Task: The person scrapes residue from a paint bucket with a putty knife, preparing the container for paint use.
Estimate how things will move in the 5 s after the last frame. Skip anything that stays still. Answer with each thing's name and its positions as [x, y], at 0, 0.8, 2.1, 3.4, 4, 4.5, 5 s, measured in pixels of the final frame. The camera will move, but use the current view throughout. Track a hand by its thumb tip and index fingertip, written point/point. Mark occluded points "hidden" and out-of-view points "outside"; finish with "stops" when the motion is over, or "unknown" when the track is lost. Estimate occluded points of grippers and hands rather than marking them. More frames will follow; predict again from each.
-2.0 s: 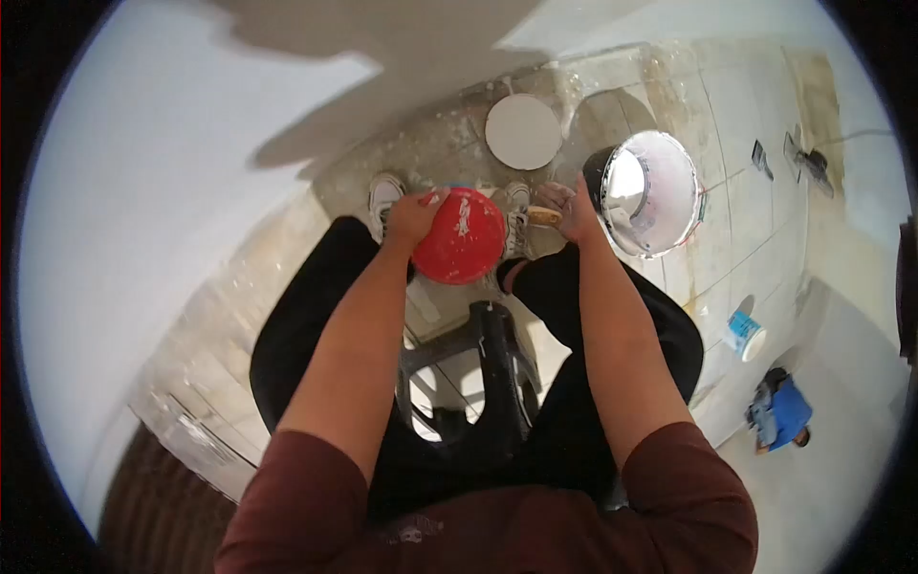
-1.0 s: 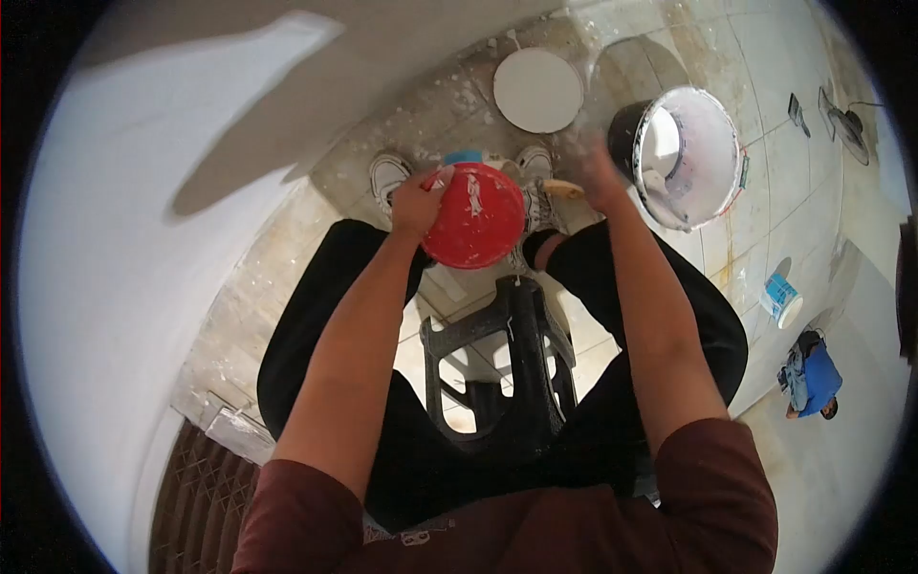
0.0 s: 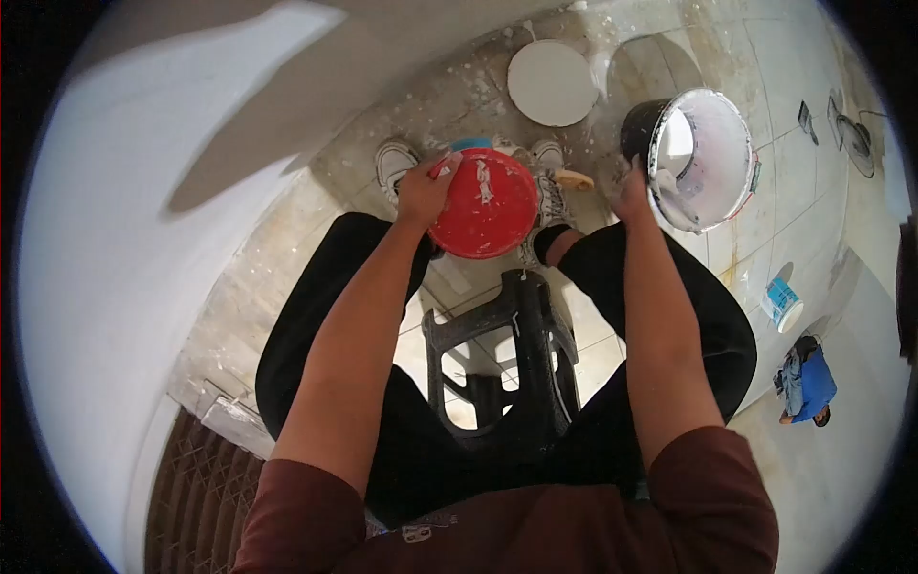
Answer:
putty knife with wooden handle: [556, 177] [551, 165] [519, 146] [510, 133] [510, 134] [508, 134] [502, 127]
left hand: [461, 159]/[448, 159] [450, 152]/[439, 153] [425, 163]/[433, 168] stops
right hand: [627, 143]/[595, 138] [599, 149]/[563, 146] [507, 136]/[539, 164] [496, 125]/[531, 137] [496, 127]/[531, 145] [492, 132]/[533, 143] [494, 125]/[527, 135]

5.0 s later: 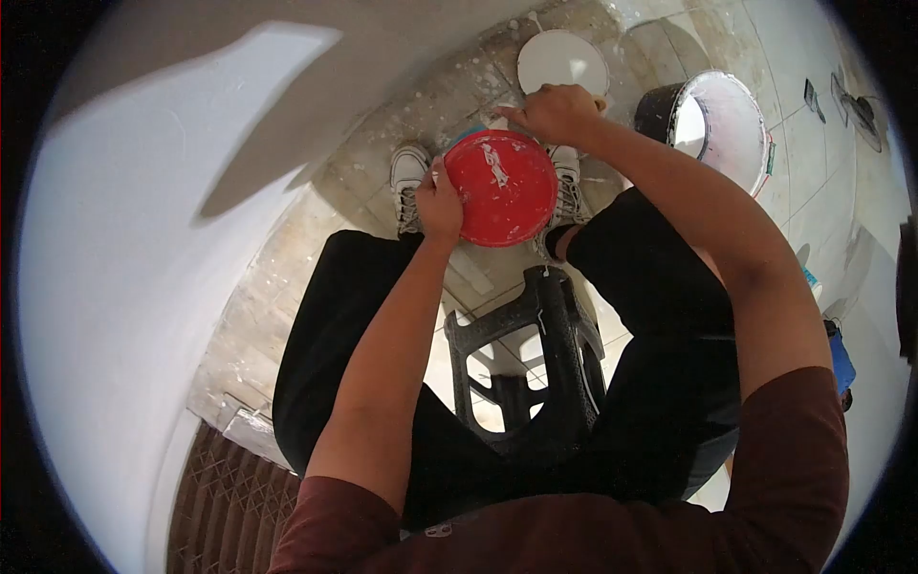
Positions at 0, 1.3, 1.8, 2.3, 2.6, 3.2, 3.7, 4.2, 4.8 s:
putty knife with wooden handle: [516, 119] [520, 125] [517, 121] [547, 134] [547, 138] [546, 133] [543, 127] stops
right hand: [509, 117]/[543, 126] [505, 126]/[543, 136] [513, 124]/[540, 128] [559, 150]/[578, 140] [562, 145]/[576, 145] [569, 141]/[579, 141] [569, 134]/[579, 132] [568, 119]/[579, 119] [564, 124]/[577, 119]

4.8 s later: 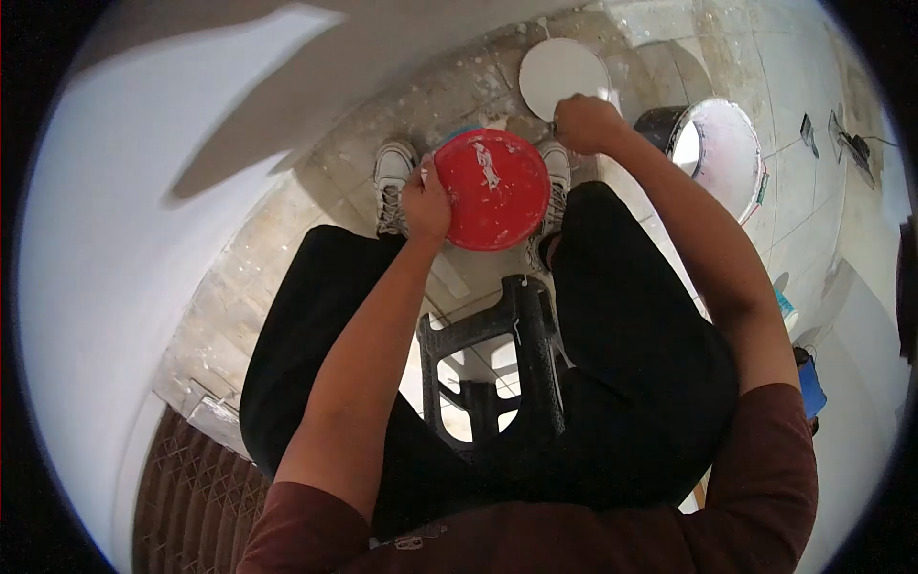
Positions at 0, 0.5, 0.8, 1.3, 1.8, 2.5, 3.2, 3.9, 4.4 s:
putty knife with wooden handle: [538, 132] [540, 137] [541, 140] [527, 134] [554, 165] [546, 169] [556, 213] hidden hidden
left hand: [427, 157]/[440, 166] [427, 156]/[432, 157] [428, 157]/[434, 161] [424, 152]/[440, 163] [426, 158]/[442, 167] [424, 157]/[440, 170] [424, 163]/[440, 181] [446, 165]/[408, 156] [510, 236]/[420, 171]
right hand: [563, 134]/[577, 130] [568, 159]/[575, 149] [566, 168]/[572, 155] [552, 63]/[546, 68] [586, 61]/[571, 81] [569, 123]/[564, 119] [551, 167]/[543, 185] [490, 195]/[525, 145] [484, 191]/[521, 155]

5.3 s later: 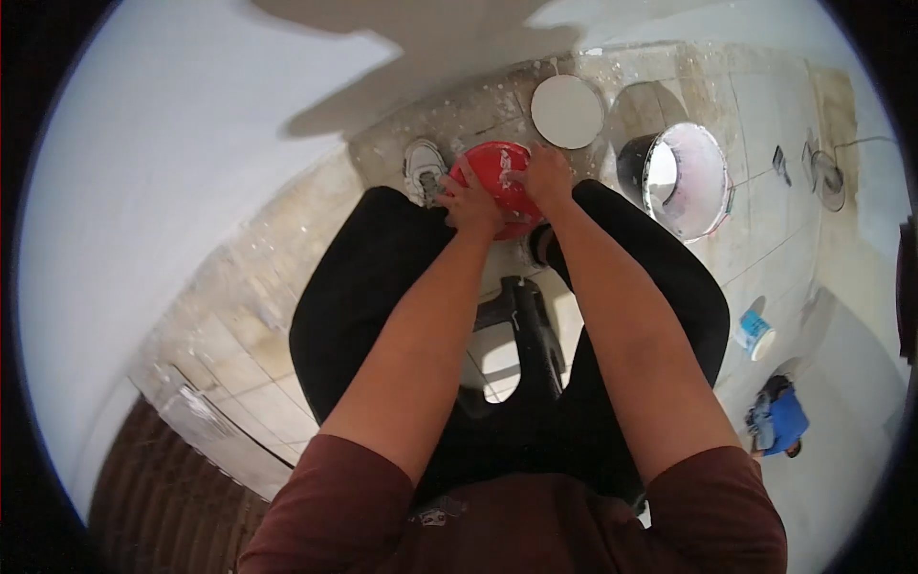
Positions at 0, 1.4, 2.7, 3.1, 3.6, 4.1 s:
blue paint bucket with red lid: [499, 189] [526, 203] [512, 198] [496, 187] stops
left hand: [519, 217]/[456, 157] [513, 202]/[525, 168] [521, 164]/[516, 139] [421, 139]/[438, 146] [440, 135]/[449, 152] [449, 148]/[449, 159]
right hand: [504, 177]/[533, 156] [551, 178]/[561, 191] [553, 148]/[549, 146] [541, 127]/[550, 131] [542, 135]/[552, 142] [526, 136]/[545, 144]

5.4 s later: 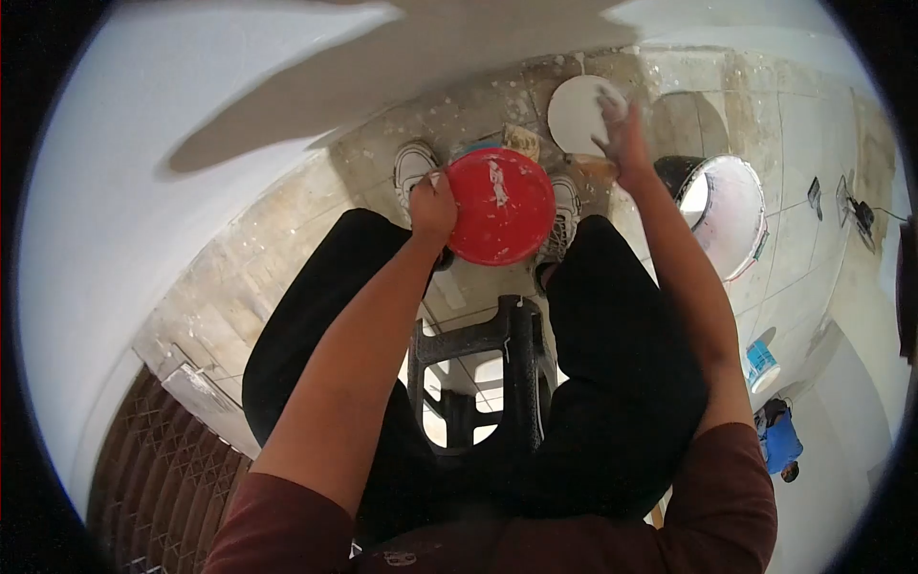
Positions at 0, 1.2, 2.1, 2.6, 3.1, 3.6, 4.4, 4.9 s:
putty knife with wooden handle: [562, 156] [551, 136] [534, 120] [535, 129] [533, 143] [523, 124] stops
left hand: [439, 175]/[442, 184] [445, 158]/[447, 173] stops
right hand: [637, 112]/[607, 109] [556, 133]/[577, 152] [534, 105]/[567, 104] [541, 128]/[579, 130] [546, 148]/[574, 158] [534, 122]/[564, 114] [525, 117]/[554, 105] [521, 111]/[552, 95]

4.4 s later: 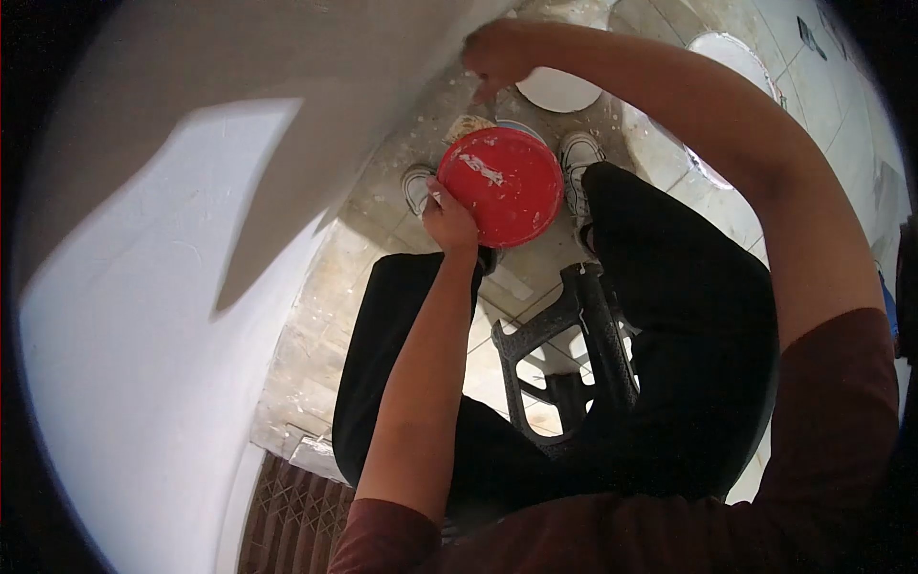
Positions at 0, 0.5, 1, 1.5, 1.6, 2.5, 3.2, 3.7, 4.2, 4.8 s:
blue paint bucket with red lid: [499, 187] [499, 185] [501, 185] [502, 182] [510, 183] [524, 184] [525, 188] [518, 189] [524, 185] [528, 184]
putty knife with wooden handle: [482, 106] [476, 105] [483, 109] [505, 116] [534, 115] [579, 138] [602, 159] [594, 156] [571, 135] [582, 135]
left hand: [430, 180]/[448, 186] [428, 178]/[450, 186] [429, 178]/[448, 181] [428, 174]/[452, 174] [444, 161]/[461, 165] [478, 137]/[468, 148] [476, 153]/[471, 141] [475, 151]/[453, 153] [477, 139]/[472, 156] [484, 135]/[480, 152]
right hand: [476, 103]/[498, 76] [465, 101]/[487, 69] [478, 108]/[507, 78] [511, 117]/[541, 97] [546, 121]/[574, 111] [590, 144]/[607, 155] [666, 118]/[632, 126] [653, 112]/[615, 106] [596, 131]/[585, 130] [608, 137]/[612, 142]

